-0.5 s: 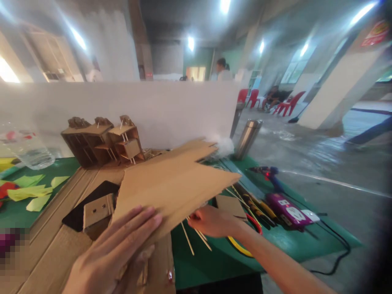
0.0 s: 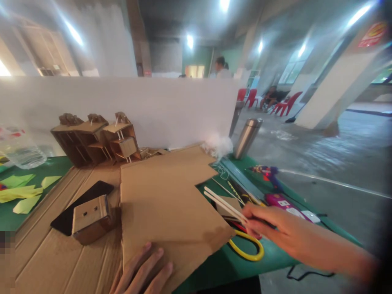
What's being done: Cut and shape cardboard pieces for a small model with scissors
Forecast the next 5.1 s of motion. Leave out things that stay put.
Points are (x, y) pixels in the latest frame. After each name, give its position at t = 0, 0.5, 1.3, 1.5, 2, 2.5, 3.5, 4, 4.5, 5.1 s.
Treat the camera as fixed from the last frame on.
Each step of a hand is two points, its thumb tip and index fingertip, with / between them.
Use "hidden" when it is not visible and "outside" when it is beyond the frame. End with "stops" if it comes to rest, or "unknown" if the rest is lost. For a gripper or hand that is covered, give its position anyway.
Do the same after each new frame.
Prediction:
large notched cardboard sheet: (166, 201) (167, 210) (165, 209) (164, 205) stops
thin wooden stick: (187, 212) (177, 191) (191, 197) (195, 195) (203, 216) (207, 220) (204, 215) stops
thin wooden stick: (182, 212) (179, 190) (193, 185) (203, 173) (207, 169) (206, 170) (223, 162) (199, 168) (194, 171) (224, 159)

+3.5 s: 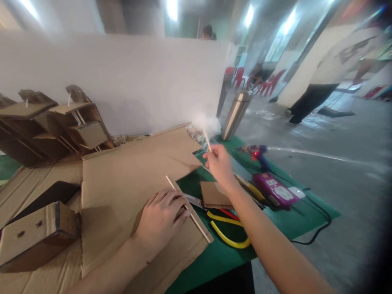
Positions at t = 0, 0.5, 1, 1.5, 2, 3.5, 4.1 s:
large notched cardboard sheet: (138, 201) (138, 201) (138, 201) (138, 201) (138, 201) (134, 210) (134, 213)
thin wooden stick: (188, 209) (187, 210) (187, 210) (187, 210) (187, 210) (171, 276) (178, 262)
thin wooden stick: (209, 145) (178, 156) (173, 161) (209, 142) (254, 135) (173, 265) (207, 235)
left hand: (185, 209)/(187, 206) (178, 199)/(179, 192) (173, 197)/(176, 208) outside outside outside outside
right hand: (207, 154)/(208, 151) (186, 174)/(184, 171) (181, 177)/(181, 175) (226, 150)/(224, 150) (273, 139)/(266, 141) (193, 252)/(189, 251) (221, 244)/(213, 228)

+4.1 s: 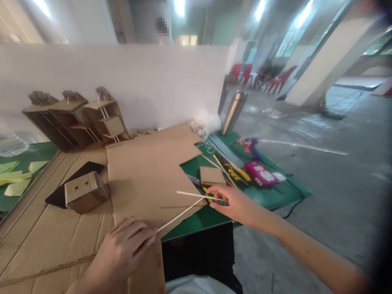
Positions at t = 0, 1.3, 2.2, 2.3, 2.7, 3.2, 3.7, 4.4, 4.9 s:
thin wooden stick: (179, 216) (178, 220) (178, 221) (177, 221) (177, 221) (177, 220) (176, 220) (177, 220) (174, 225)
thin wooden stick: (201, 196) (197, 196) (200, 182) (199, 186) stops
yellow patterned pencil: (222, 167) (222, 167) (222, 167) (222, 167) (222, 167) (217, 164) (231, 146) (211, 210) (204, 232)
left hand: (150, 235)/(157, 235) (146, 237)/(153, 240) stops
right hand: (210, 202)/(206, 194) (204, 202)/(206, 204) (203, 188)/(199, 184) (199, 186)/(198, 181) (226, 168)/(226, 171) (219, 168)/(224, 170) (229, 149)/(231, 149) (199, 201)/(192, 196) (194, 215)/(189, 219)

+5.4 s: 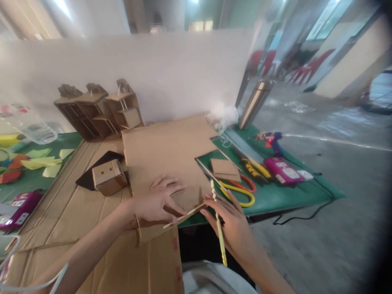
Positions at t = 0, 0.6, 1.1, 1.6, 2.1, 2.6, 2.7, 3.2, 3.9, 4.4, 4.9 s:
thin wooden stick: (187, 215) (193, 210) (193, 210) (193, 210) (193, 209) (189, 191) (187, 182) (149, 166) (126, 176) (126, 183) (126, 183)
yellow patterned pencil: (219, 223) (203, 233) (202, 233) (202, 236) (203, 235) (249, 195) (245, 185) (248, 188) (186, 207) (178, 227) (182, 225)
small rectangular cardboard piece: (225, 168) (225, 168) (225, 168) (225, 168) (225, 168) (225, 168) (223, 168) (223, 169) (167, 208) (160, 213) (160, 215)
left hand: (176, 222)/(187, 215) (174, 219)/(180, 220) (174, 219)/(181, 219) (174, 219)/(183, 217) (175, 220)/(185, 217) (170, 199)/(170, 202) (167, 190)/(167, 194) (151, 178)/(150, 182) (142, 198)/(147, 197) (154, 235)/(158, 212) (154, 234)/(160, 214)
right hand: (207, 210)/(204, 210) (172, 214)/(175, 236) (173, 214)/(180, 238) (174, 214)/(182, 238) (174, 216)/(181, 242) (227, 181)/(225, 174) (227, 178)/(225, 169) (229, 174)/(228, 172) (170, 190)/(166, 192) (161, 217)/(159, 206) (167, 221)/(161, 210)

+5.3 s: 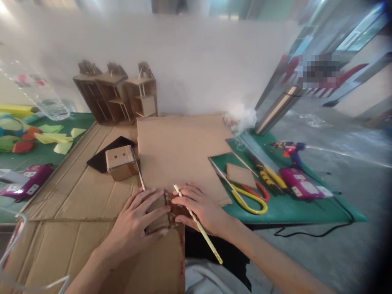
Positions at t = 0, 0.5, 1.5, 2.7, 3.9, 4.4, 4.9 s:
yellow patterned pencil: (198, 224) (198, 224) (196, 234) (199, 237) (208, 176) (171, 188) (169, 190)
small rectangular cardboard piece: (169, 207) (169, 208) (179, 205) (179, 206) (180, 209) hidden hidden
left hand: (163, 225)/(170, 207) (163, 224)/(170, 208) (166, 223)/(172, 197) (164, 224)/(172, 202) (186, 233)/(180, 214) (200, 225)/(191, 241) unknown
right hand: (176, 219)/(173, 204) (176, 224)/(173, 205) (184, 217)/(179, 199) (184, 220)/(180, 201) (162, 180)/(162, 194) (148, 222)/(170, 218) (150, 219)/(169, 212)

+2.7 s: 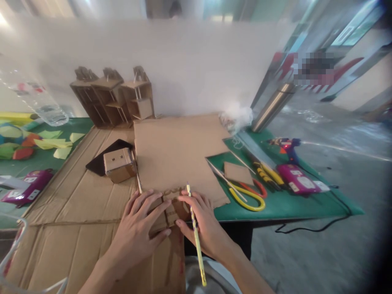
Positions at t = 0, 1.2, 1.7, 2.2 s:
yellow patterned pencil: (197, 235) (203, 175) (169, 188) (166, 191)
left hand: (162, 224)/(170, 202) (185, 232)/(179, 214) (199, 224)/(190, 240) unknown
right hand: (182, 219)/(178, 201) (159, 181)/(159, 194) (146, 223)/(168, 218) (148, 219)/(166, 211)

